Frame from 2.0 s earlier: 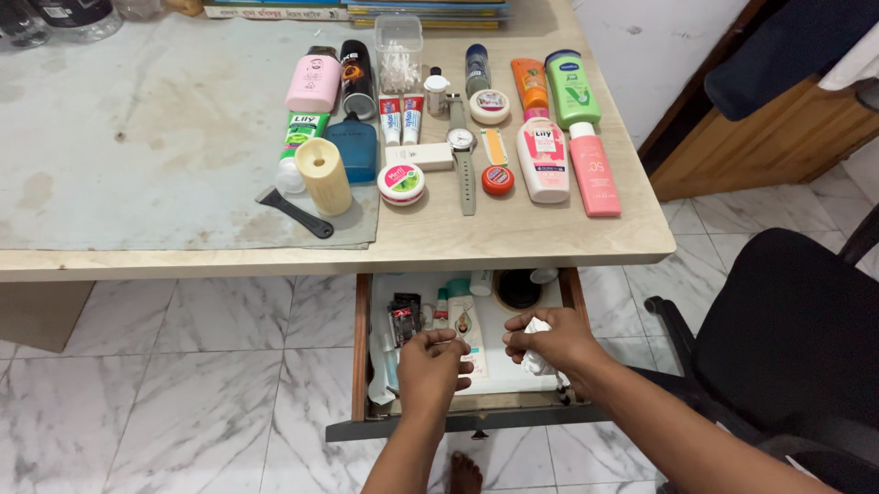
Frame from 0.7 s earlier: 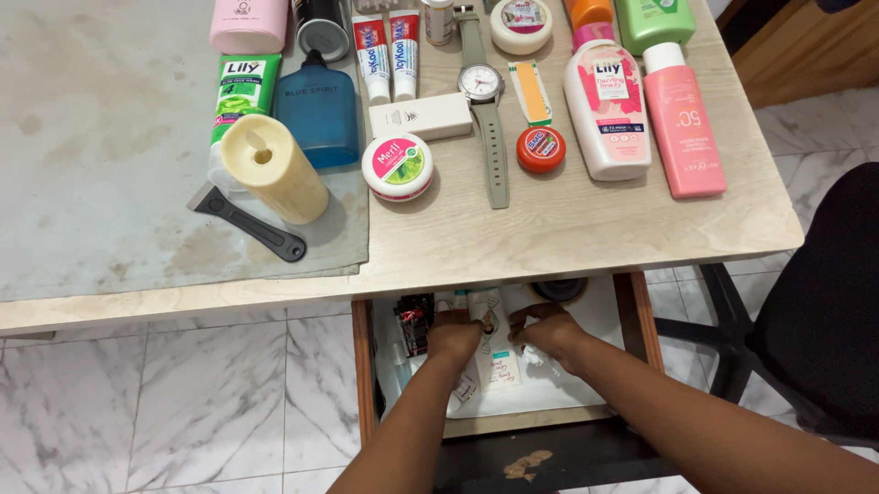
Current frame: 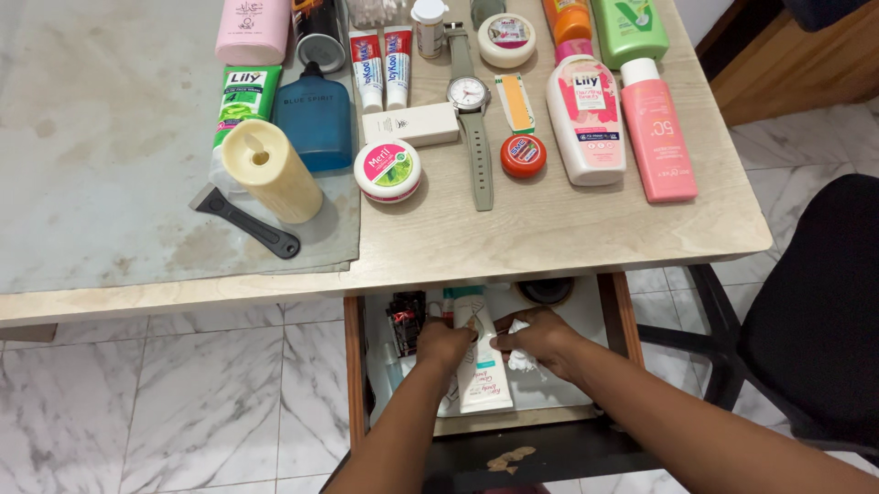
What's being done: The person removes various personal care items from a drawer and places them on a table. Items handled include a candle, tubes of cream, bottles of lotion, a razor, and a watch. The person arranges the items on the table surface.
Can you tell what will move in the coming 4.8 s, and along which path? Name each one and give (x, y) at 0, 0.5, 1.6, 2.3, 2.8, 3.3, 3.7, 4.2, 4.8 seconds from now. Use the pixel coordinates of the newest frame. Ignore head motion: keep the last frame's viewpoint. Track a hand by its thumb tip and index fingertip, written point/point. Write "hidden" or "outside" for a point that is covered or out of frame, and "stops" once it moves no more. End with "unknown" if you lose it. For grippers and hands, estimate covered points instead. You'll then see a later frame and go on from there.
white cream tube with teal cap: (479, 354) (493, 385) (538, 451) (409, 206) (250, 34) (193, 31) (186, 38) (194, 47) (184, 47)
crumpled white tissue: (521, 349) (546, 390) (620, 466) (492, 210) (330, 36) (262, 29) (244, 32) (243, 38) (231, 4)
left hand: (476, 331)/(460, 339) (485, 370)/(465, 354) (503, 430)/(492, 392) (367, 187)/(375, 162) (209, 21)/(231, 12) (164, 27)/(174, 15) (156, 41)/(170, 25) (171, 54)/(183, 40) (186, 8)/(181, 6)
right hand: (491, 346)/(493, 334) (513, 382)/(509, 367) (563, 452)/(551, 423) (436, 191)/(427, 177) (277, 22)/(282, 25) (222, 16)/(226, 22) (212, 23)/(222, 20) (211, 29)/(221, 22) outside

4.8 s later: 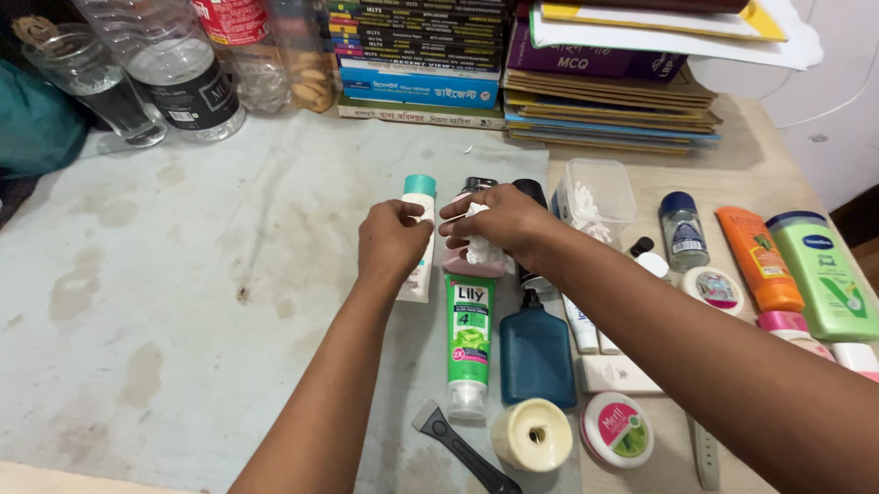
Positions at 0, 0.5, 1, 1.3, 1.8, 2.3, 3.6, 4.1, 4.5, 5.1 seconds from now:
crumpled white tissue: (479, 237) (564, 264) outside outside outside outside outside outside outside outside
left hand: (427, 224)/(416, 214) (506, 245)/(502, 229) (713, 469)/(676, 434) outside outside outside outside outside outside outside
right hand: (448, 232)/(443, 220) (530, 254)/(506, 234) outside/(722, 464) outside outside outside outside outside outside outside

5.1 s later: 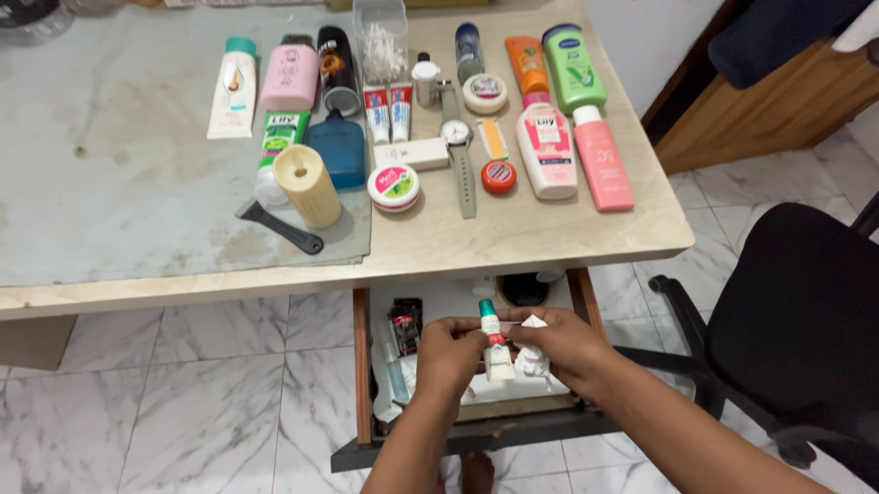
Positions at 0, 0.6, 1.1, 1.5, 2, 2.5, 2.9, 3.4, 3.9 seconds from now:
small lip balm tube with green cap: (494, 340) (524, 348) (500, 302) (463, 208) (441, 190) stops
crumpled white tissue: (532, 349) (572, 357) (546, 307) (498, 205) (470, 183) (472, 185) (490, 198) (539, 281) (556, 371)
left hand: (486, 333)/(488, 326) (516, 340)/(511, 333) (490, 296)/(490, 292) (458, 205)/(446, 201) (452, 181)/(447, 186) (452, 190)/(449, 193) (456, 202)/(449, 199) (471, 290)/(467, 280) (480, 401)/(477, 382)
right hand: (502, 330)/(495, 323) (539, 340)/(519, 326) (510, 298)/(497, 288) (474, 210)/(474, 201) (451, 196)/(449, 187) (448, 193)/(456, 191) (468, 206)/(468, 195) (513, 276)/(512, 261) (524, 377)/(518, 360)

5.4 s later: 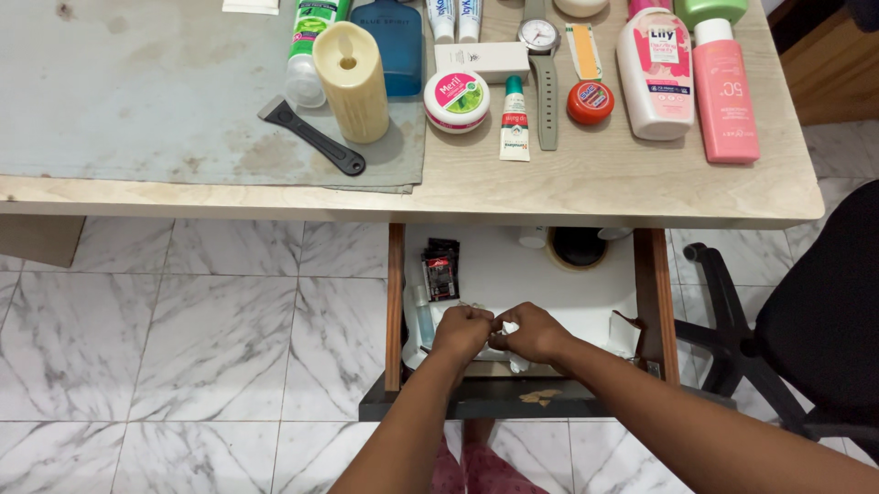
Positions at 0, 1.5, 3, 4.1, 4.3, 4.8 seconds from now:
thin metal bracelet: (490, 333) (537, 274) (567, 57) (566, 47) stops
crumpled white tissue: (511, 339) (613, 256) (626, 27) (633, 230) (627, 267) (569, 310)
left hand: (483, 325)/(490, 319) (515, 291)/(516, 300) (557, 24)/(551, 37) (539, 216)/(540, 213) (511, 271)/(518, 262) (461, 320)/(467, 308)
right hand: (492, 343)/(495, 329) (578, 255)/(564, 245) (597, 36)/(600, 24) (600, 223)/(595, 209) (593, 268)/(586, 254) (550, 320)/(536, 294)

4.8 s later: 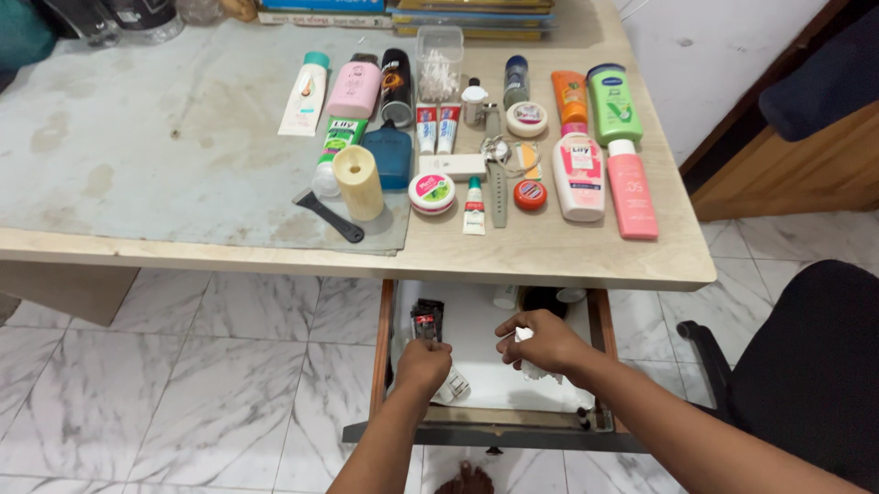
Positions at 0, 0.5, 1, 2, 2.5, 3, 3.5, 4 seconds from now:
small pill bottle with white cap: (455, 384) (455, 384) (465, 366) (470, 362) (484, 343) (507, 330) (515, 268) (483, 141)
crumpled white tissue: (526, 347) (491, 362) (482, 368) (510, 375) (530, 362) (557, 347) (566, 292) (527, 163)
left hand: (441, 358)/(447, 350) (441, 367)/(441, 357) (453, 361)/(446, 356) (473, 363)/(454, 349) (489, 348)/(469, 328) (510, 338)/(486, 311) (519, 271)/(500, 248) (486, 145)/(472, 130)
right hand: (509, 354)/(501, 336) (484, 374)/(475, 350) (477, 379)/(465, 350) (487, 369)/(484, 356) (505, 352)/(501, 339) (522, 324)/(522, 324) (530, 267)/(527, 268) (497, 144)/(499, 146)

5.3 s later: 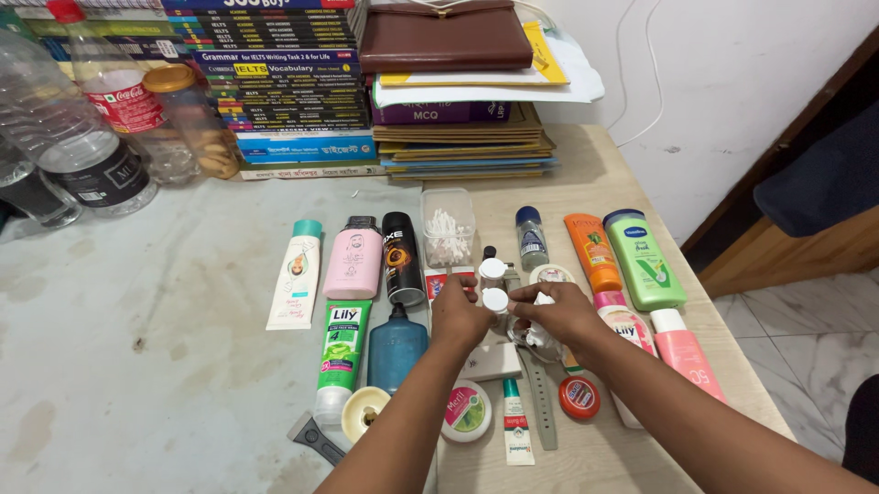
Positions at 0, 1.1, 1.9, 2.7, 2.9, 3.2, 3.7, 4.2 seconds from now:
crumpled white tissue: (543, 309) outside outside outside outside outside outside outside
left hand: (496, 317)/(472, 286) outside/(506, 445) outside outside outside outside outside outside
right hand: (511, 310)/(511, 302) (573, 478)/(569, 456) outside outside outside outside outside outside

